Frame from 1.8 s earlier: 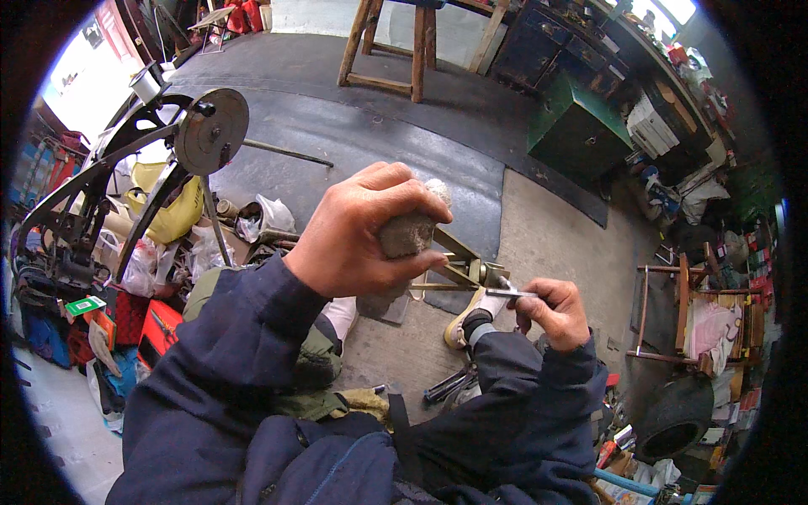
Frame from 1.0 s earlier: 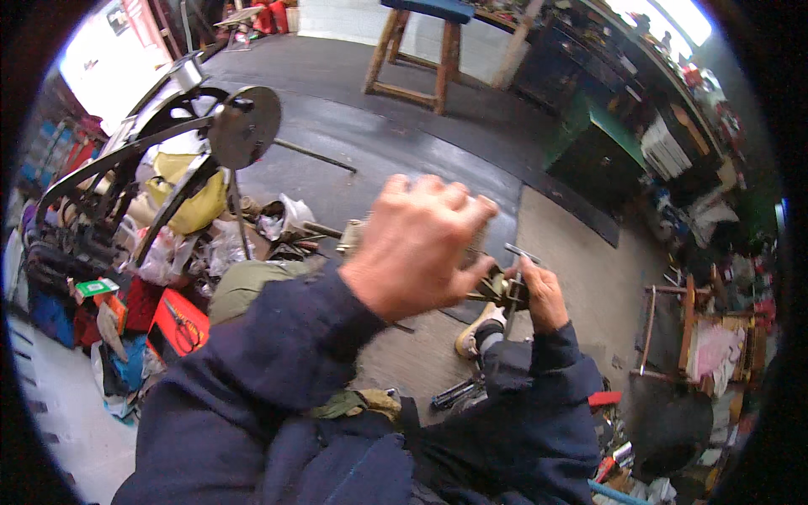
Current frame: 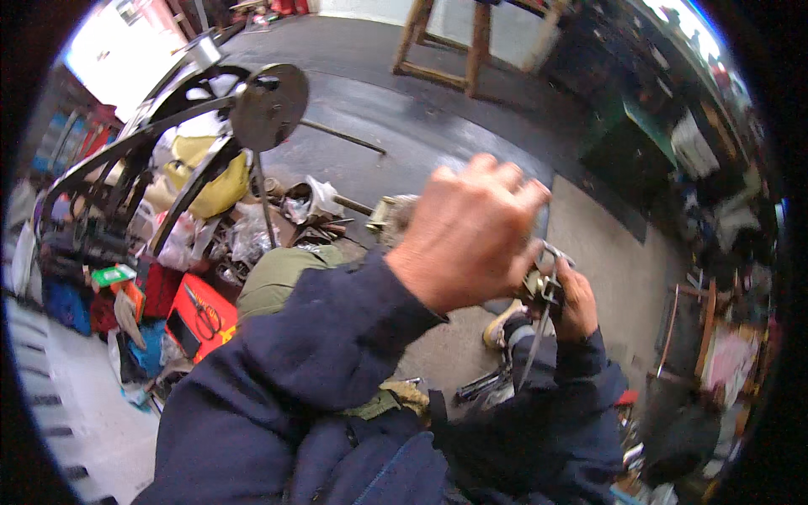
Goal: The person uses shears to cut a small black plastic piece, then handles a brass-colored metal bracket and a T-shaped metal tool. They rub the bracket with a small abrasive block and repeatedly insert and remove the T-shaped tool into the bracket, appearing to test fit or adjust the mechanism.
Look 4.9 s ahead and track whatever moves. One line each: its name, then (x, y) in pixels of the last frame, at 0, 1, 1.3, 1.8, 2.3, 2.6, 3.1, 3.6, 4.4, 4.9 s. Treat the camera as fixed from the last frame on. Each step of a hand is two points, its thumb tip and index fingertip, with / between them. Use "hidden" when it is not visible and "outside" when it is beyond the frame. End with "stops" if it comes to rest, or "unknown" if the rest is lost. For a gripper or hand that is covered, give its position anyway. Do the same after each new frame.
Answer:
T-shaped metal tool: (545, 307) (511, 305) (526, 266) (546, 288) (518, 278) (531, 267) (547, 294) (545, 277) (527, 263) (541, 282)
brass-colored metal jack bracket: (467, 259) (528, 281) (526, 279) (525, 275) (527, 276) (525, 275) stops
left hand: (529, 242)/(530, 202) (521, 243)/(530, 207) (520, 241)/(529, 207) (518, 245)/(530, 211) (520, 244)/(530, 209) (518, 241)/(529, 208) (515, 237)/(526, 203) stops
right hand: (566, 256)/(535, 274) (536, 284)/(533, 264) (508, 325)/(508, 328) (559, 274)/(553, 280) (528, 280)/(523, 288) (510, 327)/(512, 329) (551, 307)/(543, 317) (563, 253)/(566, 249) (514, 315)/(518, 314) (527, 333)/(529, 345)

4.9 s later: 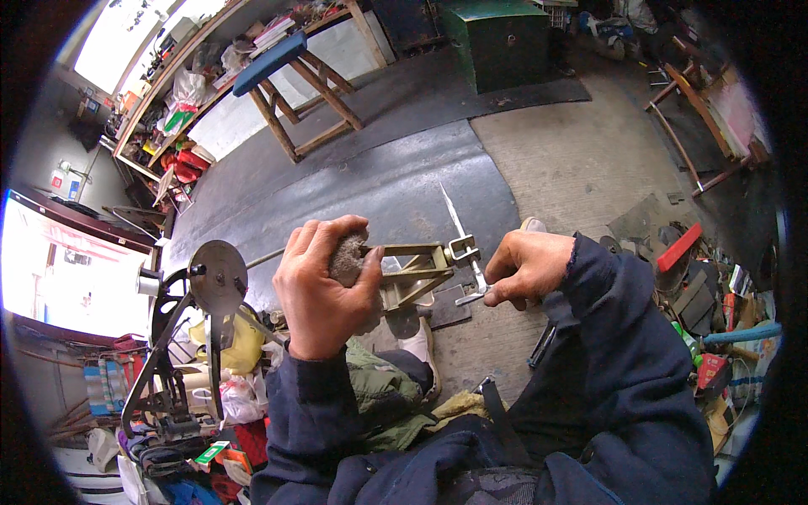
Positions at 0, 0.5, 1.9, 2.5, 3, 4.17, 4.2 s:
T-shaped metal tool: (467, 247) (472, 258) (469, 246) (463, 232) (474, 269) (469, 233) (466, 229)
right hand: (485, 299)/(506, 304) (479, 272)/(494, 275) (476, 241)/(482, 246) (494, 299)/(503, 298) (483, 298)/(500, 310) (486, 265)/(487, 267) (486, 272)/(489, 274)

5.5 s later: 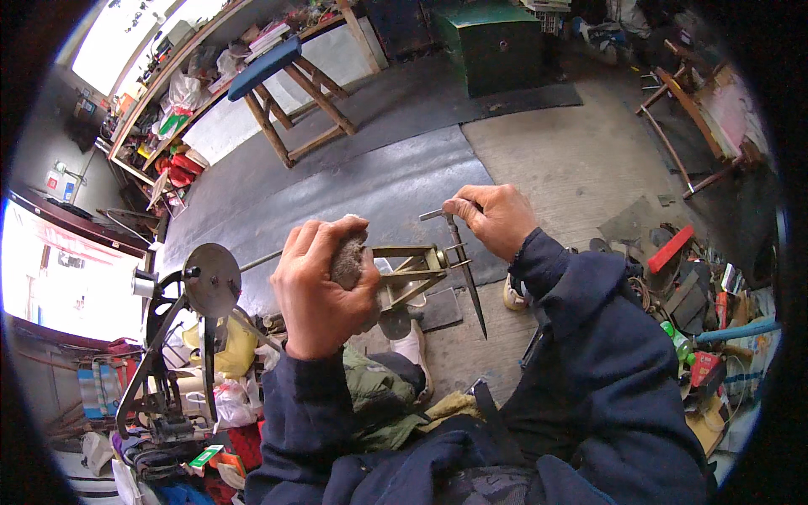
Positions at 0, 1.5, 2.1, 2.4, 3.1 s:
T-shaped metal tool: (463, 263) (452, 242) (462, 261) (447, 230) (445, 250)
right hand: (446, 203)/(454, 205) (449, 222)/(466, 228) (469, 239)/(453, 222) (475, 297)/(482, 288) (449, 249)/(473, 253)

